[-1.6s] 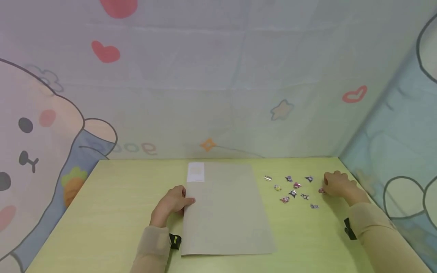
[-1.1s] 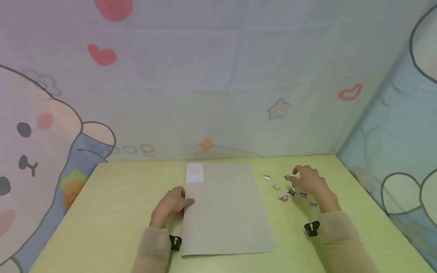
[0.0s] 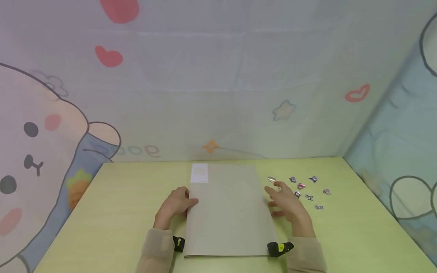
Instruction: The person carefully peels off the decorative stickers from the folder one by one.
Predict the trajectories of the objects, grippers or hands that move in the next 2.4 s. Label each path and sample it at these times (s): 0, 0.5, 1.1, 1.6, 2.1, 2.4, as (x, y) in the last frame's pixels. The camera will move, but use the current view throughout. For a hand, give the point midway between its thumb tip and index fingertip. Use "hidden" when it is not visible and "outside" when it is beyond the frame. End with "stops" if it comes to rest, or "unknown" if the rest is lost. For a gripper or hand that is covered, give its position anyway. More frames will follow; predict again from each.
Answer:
beige plastic folder: (227, 209) (231, 210) (233, 206) (246, 204) (237, 184) hidden
left hand: (202, 196) (204, 196) (205, 194) (220, 192) (241, 149) unknown
right hand: (271, 182) (270, 194) (267, 185) (259, 176) (250, 165) unknown

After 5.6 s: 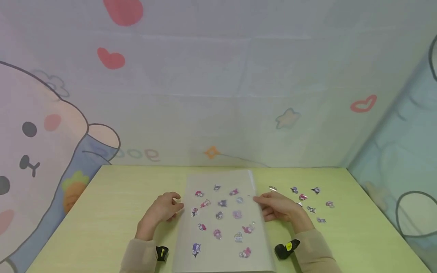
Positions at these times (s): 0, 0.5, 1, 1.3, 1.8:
left hand: (191, 197) (202, 191) (217, 178) (221, 179) unknown

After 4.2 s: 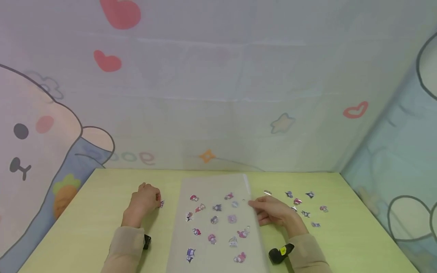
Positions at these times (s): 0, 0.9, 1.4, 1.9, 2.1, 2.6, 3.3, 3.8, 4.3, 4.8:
pink and white cartoon sticker: (200, 208) (200, 208) (200, 208) (202, 207) (203, 207) (200, 209) (196, 207) (171, 205) (149, 212) (148, 213)
left hand: (170, 199) (174, 194) (200, 196) (210, 203) (210, 202) (210, 201) (202, 199) (178, 198) (156, 205) (156, 205)

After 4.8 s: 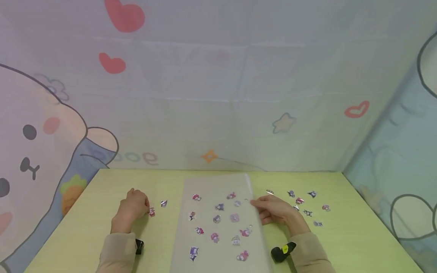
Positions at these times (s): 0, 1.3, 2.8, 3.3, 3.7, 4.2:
pink and purple cartoon sticker: (192, 216) (192, 217) (192, 218) (191, 215) (191, 213) (163, 205)
left hand: (159, 204) (201, 208) (201, 208) (200, 205) (198, 203) (174, 196)

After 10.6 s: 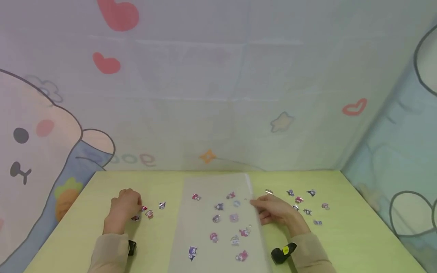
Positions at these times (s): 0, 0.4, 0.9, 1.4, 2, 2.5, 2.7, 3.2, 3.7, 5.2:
large dark purple cartoon sticker: (193, 253) (193, 253) (193, 253) (193, 253) (193, 253) (192, 256) (192, 255) (192, 253) (191, 251) (154, 232)
left hand: (152, 202) (151, 201) (175, 212) (198, 231) (202, 242) (204, 241) (203, 241) (201, 238) (198, 235) (164, 219)

